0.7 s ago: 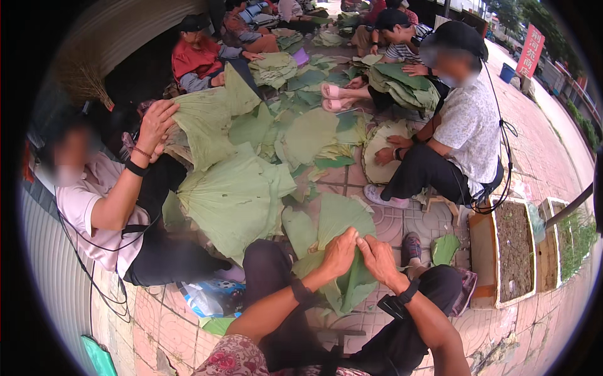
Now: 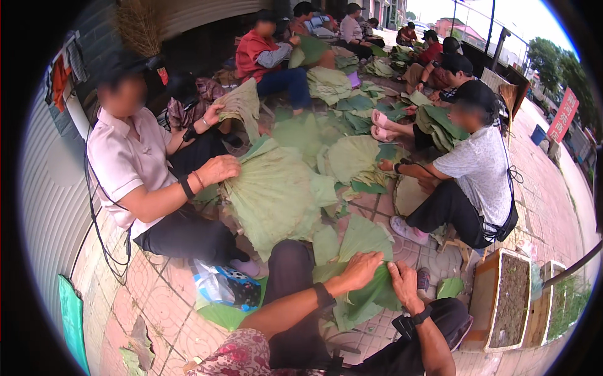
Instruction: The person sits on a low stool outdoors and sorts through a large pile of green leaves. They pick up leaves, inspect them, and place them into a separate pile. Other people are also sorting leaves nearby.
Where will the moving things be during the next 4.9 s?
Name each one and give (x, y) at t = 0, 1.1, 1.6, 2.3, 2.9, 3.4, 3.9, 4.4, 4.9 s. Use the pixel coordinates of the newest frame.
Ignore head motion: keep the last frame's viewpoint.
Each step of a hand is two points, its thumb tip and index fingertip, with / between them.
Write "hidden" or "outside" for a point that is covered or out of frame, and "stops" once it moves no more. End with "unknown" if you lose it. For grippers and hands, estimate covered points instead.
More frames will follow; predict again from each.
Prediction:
dark green lotus leaf: (366, 294) (352, 296) (360, 291) (360, 302) (361, 301) (369, 299) (367, 285) (323, 213) (353, 254)
left hand: (378, 263)/(376, 259) (369, 256)/(368, 253) (370, 260)/(363, 256) (382, 266)/(374, 270) (383, 264)/(373, 265) (384, 272)/(374, 270) (371, 249)/(359, 252) (339, 226)/(324, 236) (369, 274)/(355, 275)
right hand: (391, 263)/(396, 273) (376, 257)/(381, 265) (379, 266)/(382, 268) (384, 256)/(386, 266) (386, 247)/(381, 257) (387, 251)/(383, 262) (401, 246)/(401, 247) (384, 289)/(387, 287) (354, 299)/(353, 291)

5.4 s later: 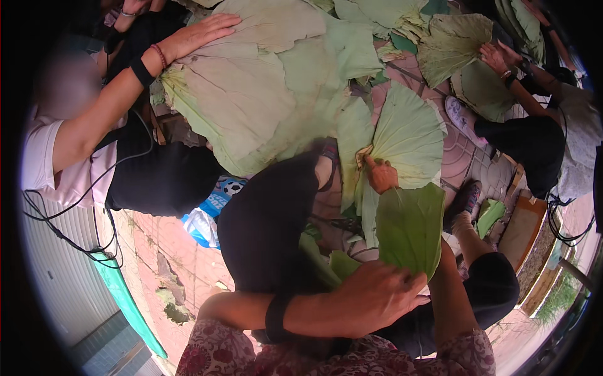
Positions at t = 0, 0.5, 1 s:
dark green lotus leaf: (407, 230) (407, 238) (451, 228)
pale green folded lotus leaf: (407, 139) (404, 151) (478, 137)
left hand: (421, 302)/(411, 287) (420, 295)/(409, 279) (400, 192)/(367, 199)
right hand: (369, 173)/(367, 157) (386, 180)/(388, 162) (474, 166)/(486, 147)

